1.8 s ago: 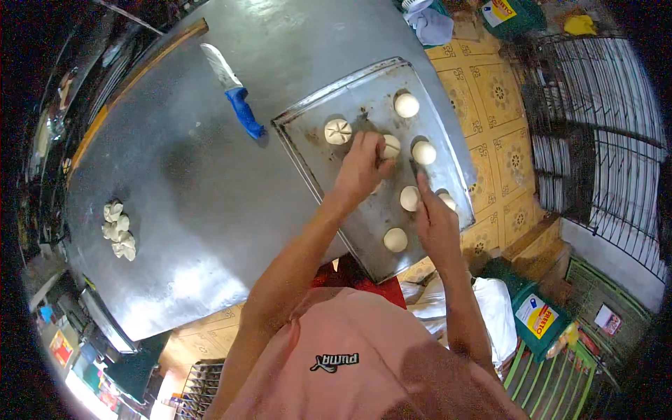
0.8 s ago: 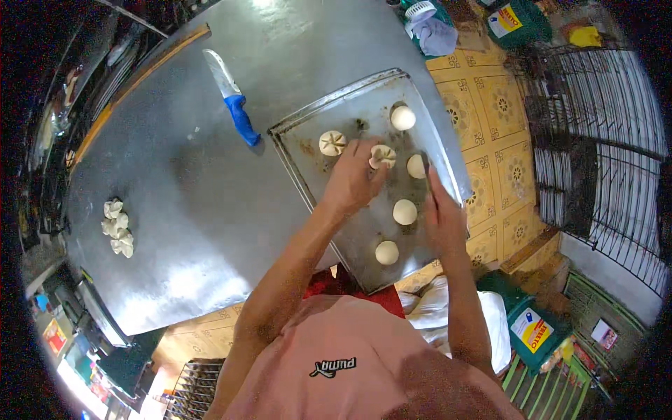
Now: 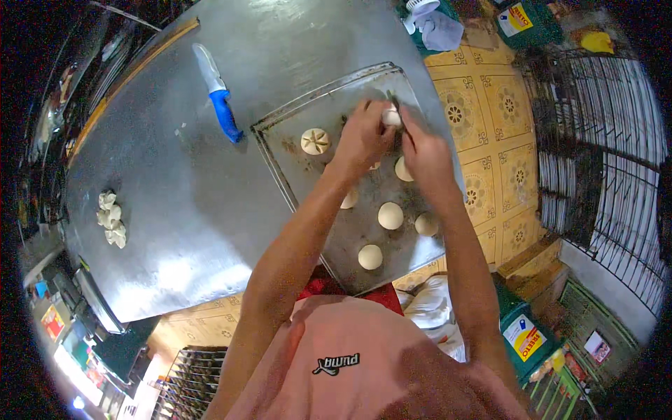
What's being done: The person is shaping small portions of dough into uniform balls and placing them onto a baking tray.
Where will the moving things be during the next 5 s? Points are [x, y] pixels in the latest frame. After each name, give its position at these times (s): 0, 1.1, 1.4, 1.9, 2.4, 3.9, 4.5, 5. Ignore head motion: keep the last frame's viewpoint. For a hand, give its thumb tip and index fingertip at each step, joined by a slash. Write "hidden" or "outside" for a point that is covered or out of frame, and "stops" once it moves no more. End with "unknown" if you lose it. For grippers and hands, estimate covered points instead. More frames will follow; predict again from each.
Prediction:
small yellow-handled knife: [399, 113] [362, 214] [364, 211] [361, 210] [362, 211] [412, 245] [425, 233] [425, 197]
scored dough ball: [349, 197] [346, 195] [349, 192] [345, 193] [345, 190] [337, 190] stops
left hand: [395, 130]/[389, 110] [343, 210]/[337, 189] [346, 202]/[342, 183] [343, 199]/[333, 182] [343, 198]/[336, 178] [385, 223]/[381, 206] [385, 225]/[384, 201] [404, 181]/[400, 159]
right hand: [412, 146]/[409, 118] [367, 240]/[366, 211] [370, 231]/[367, 205] [370, 236]/[364, 209] [367, 234]/[364, 208] [413, 273]/[415, 248] [422, 256]/[427, 232] [431, 214]/[428, 190]

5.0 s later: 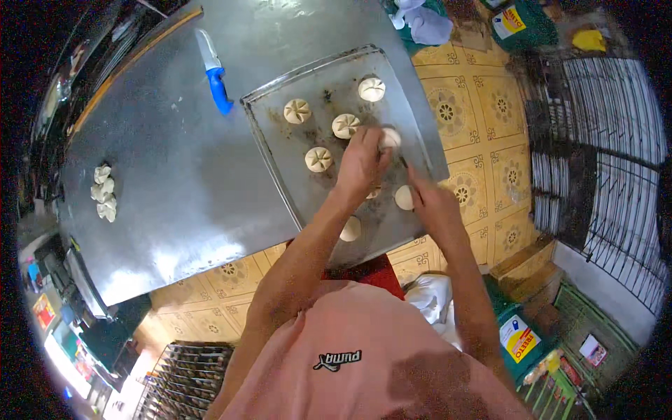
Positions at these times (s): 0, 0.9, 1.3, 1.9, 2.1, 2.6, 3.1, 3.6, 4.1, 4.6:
small yellow-handled knife: [406, 168] [396, 134] [403, 199] [360, 230] [373, 254] [367, 255] [388, 261] [411, 184] [413, 187] [414, 190]
left hand: [385, 152]/[381, 131] [392, 154]/[380, 136] [354, 203]/[345, 177] [354, 233]/[348, 214] [346, 231]/[339, 214] [345, 231]/[337, 214] [346, 239]/[340, 220] [406, 201]/[401, 184] [412, 207]/[402, 187] [412, 207]/[399, 187]
right hand: [413, 186]/[410, 162] [405, 165]/[402, 139] [406, 215]/[403, 188] [369, 258]/[366, 233] [376, 277]/[375, 255] [369, 273]/[366, 252] [390, 283]/[388, 260] [417, 212]/[417, 185] [423, 216]/[421, 191] [423, 214]/[420, 189]

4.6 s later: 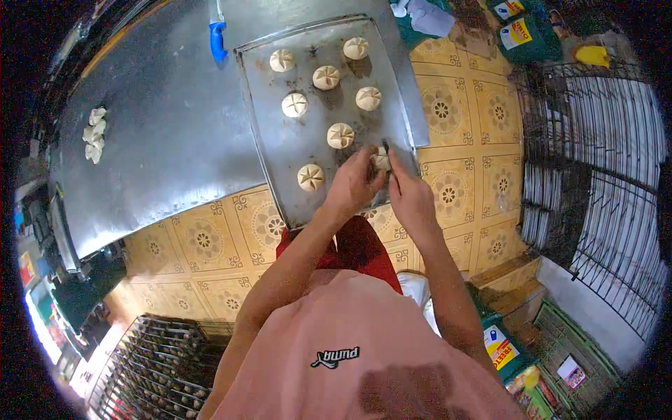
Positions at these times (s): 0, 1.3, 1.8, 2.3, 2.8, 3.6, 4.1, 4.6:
metal baking tray: [327, 115] [302, 139] [280, 170] [270, 183] [279, 207] [275, 206] [269, 237] [292, 222]
small yellow-handled knife: [387, 151] [410, 196] [411, 112] [321, 66] [267, 121] [248, 152] [227, 206] [361, 51]
scored dough ball: [326, 77] [293, 101] [239, 150] [232, 196] [261, 232] hidden hidden hidden
scored dough ball: [356, 48] [324, 64] [226, 100] [195, 173] [230, 230] hidden hidden hidden
scored dough ball: [294, 104] [259, 134] [249, 201] [264, 221] [291, 237] hidden hidden hidden
scored dough ball: [340, 135] [309, 166] [310, 180] [290, 174] [288, 197] [276, 215] hidden hidden
scored dough ball: [368, 98] [339, 121] [289, 121] [243, 149] [252, 200] hidden hidden hidden
scored dough ball: [310, 176] [281, 212] [330, 234] [335, 200] [329, 196] [309, 205] hidden hidden
scored dough ball: [380, 159] [358, 191] [366, 152] [311, 123] [283, 161] [268, 189] hidden hidden
left hand: [385, 171]/[373, 150] [243, 221]/[249, 224] [314, 272]/[318, 268] [347, 234]/[350, 231] [348, 214]/[352, 211] [338, 186]/[335, 202] [319, 239]/[318, 239] [364, 140]/[359, 144]
right hand: [395, 178]/[394, 151] [401, 206]/[406, 202] [409, 130]/[405, 123] [328, 74]/[326, 76] [279, 124]/[275, 130] [252, 159]/[255, 162] [232, 210]/[233, 211] [371, 57]/[366, 58]

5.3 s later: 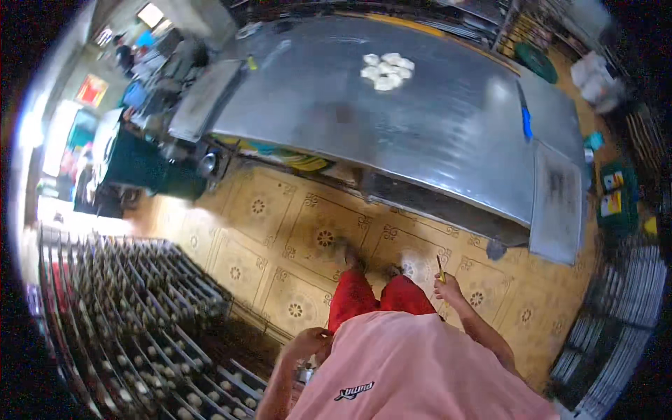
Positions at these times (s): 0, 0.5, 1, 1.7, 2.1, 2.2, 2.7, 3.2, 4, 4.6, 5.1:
small yellow-handled knife: [441, 273] [465, 282] [478, 284] [495, 269] [473, 262] [471, 267] [475, 295] [530, 197] [491, 65] [497, 46] [497, 46]
small dough piece: hidden [384, 64] [384, 64] [384, 64] [384, 64] [384, 64] [384, 64] [384, 64] [397, 62] [530, 184] [533, 197]
small dough piece: hidden [397, 59] [397, 59] [397, 59] [397, 59] [397, 59] [397, 59] [397, 59] [381, 64] [422, 165] [440, 150]
left hand: [327, 339]/[332, 335] [266, 222]/[323, 244] [361, 242]/[355, 243] [406, 329]/[423, 315] [221, 343]/[251, 346] [226, 341]/[257, 345] [322, 351]/[350, 340] [452, 336]/[457, 313] [392, 79]/[388, 54] [440, 167]/[436, 152] [455, 143]/[445, 127]
right hand: [436, 280]/[435, 277] [455, 289]/[455, 286] [469, 288]/[467, 285] [486, 278]/[485, 277] [467, 270]/[466, 268] [460, 275]/[461, 271] [468, 307]/[471, 298] [520, 203]/[518, 193] [495, 74]/[499, 65] [517, 174]/[520, 176] [524, 184]/[525, 175]

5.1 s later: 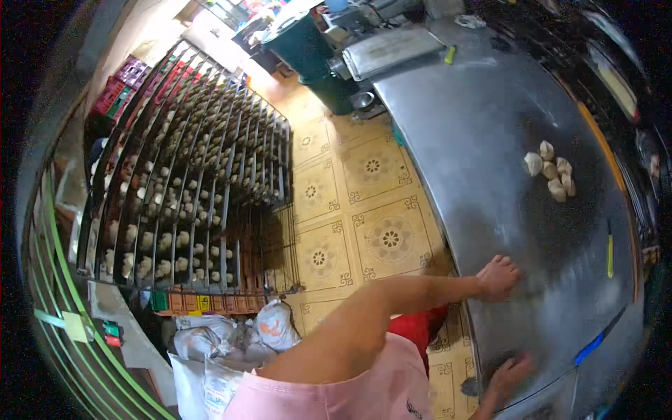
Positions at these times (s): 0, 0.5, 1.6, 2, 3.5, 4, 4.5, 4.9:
small dough piece: [513, 372] [516, 378] [559, 349] [561, 355] [553, 354] [585, 328] [599, 311] [604, 303]
small dough piece: [503, 278] [507, 271] [533, 246] [540, 248] [533, 252] [563, 241] [579, 247] [585, 253]
left hand: [516, 285]/[523, 268] [519, 278]/[532, 265] [532, 252]/[536, 241] [540, 256]/[547, 243] [543, 254]/[551, 243] [561, 255]/[569, 243] [576, 264]/[583, 257] [579, 270]/[585, 265]
right hand: [520, 357]/[528, 353] [531, 358]/[540, 354] [552, 347]/[557, 345] [554, 352]/[560, 350] [563, 346]/[565, 344] [581, 324]/[583, 324] [590, 311]/[592, 311] [595, 307]/[601, 304]

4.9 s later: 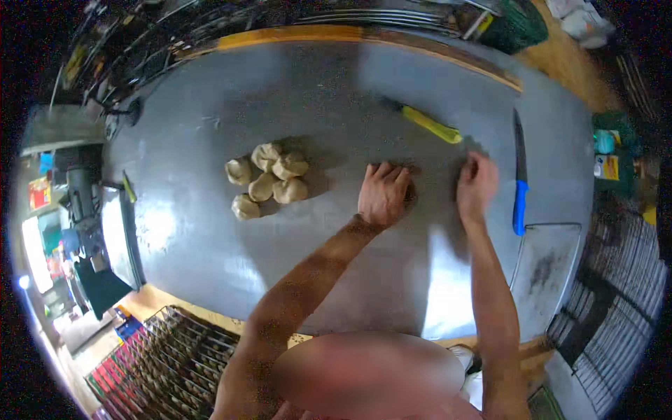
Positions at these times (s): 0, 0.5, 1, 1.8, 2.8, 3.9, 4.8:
small dough piece: [475, 175] [460, 180] [526, 262] [572, 264] stops
small dough piece: [390, 187] [405, 184] [466, 248] [548, 262] stops
small dough piece: [246, 207] [246, 207] [246, 207] [246, 207] [386, 307] [470, 291] [479, 281]
small dough piece: [261, 187] [261, 187] [261, 187] hidden [360, 323] [332, 294] [336, 276]
left hand: [406, 193]/[407, 182] [410, 186]/[411, 174] [466, 249]/[459, 233] [414, 299]/[417, 288] [365, 319]/[361, 307] [341, 276]/[336, 263] [353, 259]/[345, 247]
right hand: [468, 170]/[471, 161] [447, 171]/[447, 159] [514, 257]/[518, 248] [450, 271]/[454, 253] [392, 313]/[393, 298] [465, 281]/[469, 273] [480, 265]/[481, 257]

